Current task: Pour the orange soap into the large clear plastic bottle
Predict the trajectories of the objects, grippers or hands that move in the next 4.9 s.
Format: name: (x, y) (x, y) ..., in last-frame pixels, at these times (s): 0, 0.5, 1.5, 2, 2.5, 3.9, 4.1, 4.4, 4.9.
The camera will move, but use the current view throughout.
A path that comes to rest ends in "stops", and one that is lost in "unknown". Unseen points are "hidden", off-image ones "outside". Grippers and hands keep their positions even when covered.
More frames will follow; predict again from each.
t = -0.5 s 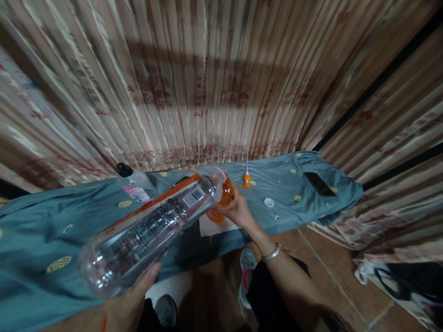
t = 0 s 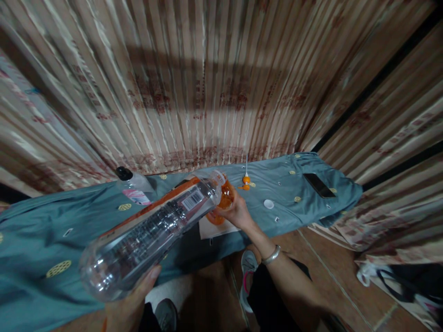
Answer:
large clear plastic bottle: hidden hidden (165, 232) (161, 233) (159, 232) hidden (155, 233) stops

